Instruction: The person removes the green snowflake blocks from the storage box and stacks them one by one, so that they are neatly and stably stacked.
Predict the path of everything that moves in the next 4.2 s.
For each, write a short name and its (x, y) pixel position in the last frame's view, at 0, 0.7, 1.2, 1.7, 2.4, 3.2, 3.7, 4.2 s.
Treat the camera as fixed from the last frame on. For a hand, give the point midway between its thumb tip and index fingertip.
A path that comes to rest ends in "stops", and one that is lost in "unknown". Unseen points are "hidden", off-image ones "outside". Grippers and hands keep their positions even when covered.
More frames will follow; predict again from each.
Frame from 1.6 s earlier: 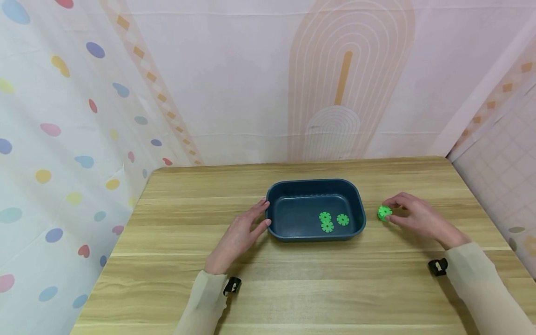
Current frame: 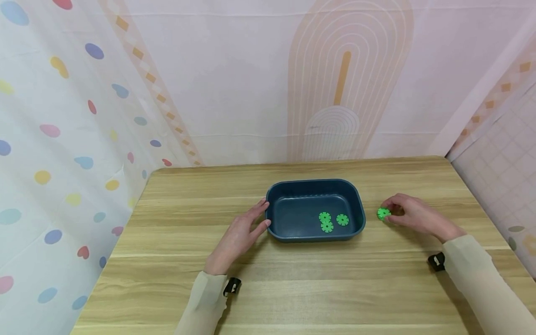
green snowflake block: (325, 217) (325, 217) (325, 217) (325, 217) (325, 217) (325, 217) (314, 214) (313, 213)
right hand: (369, 214) (369, 214) (367, 214) (362, 204) (325, 212) (307, 218) (300, 218) (302, 211)

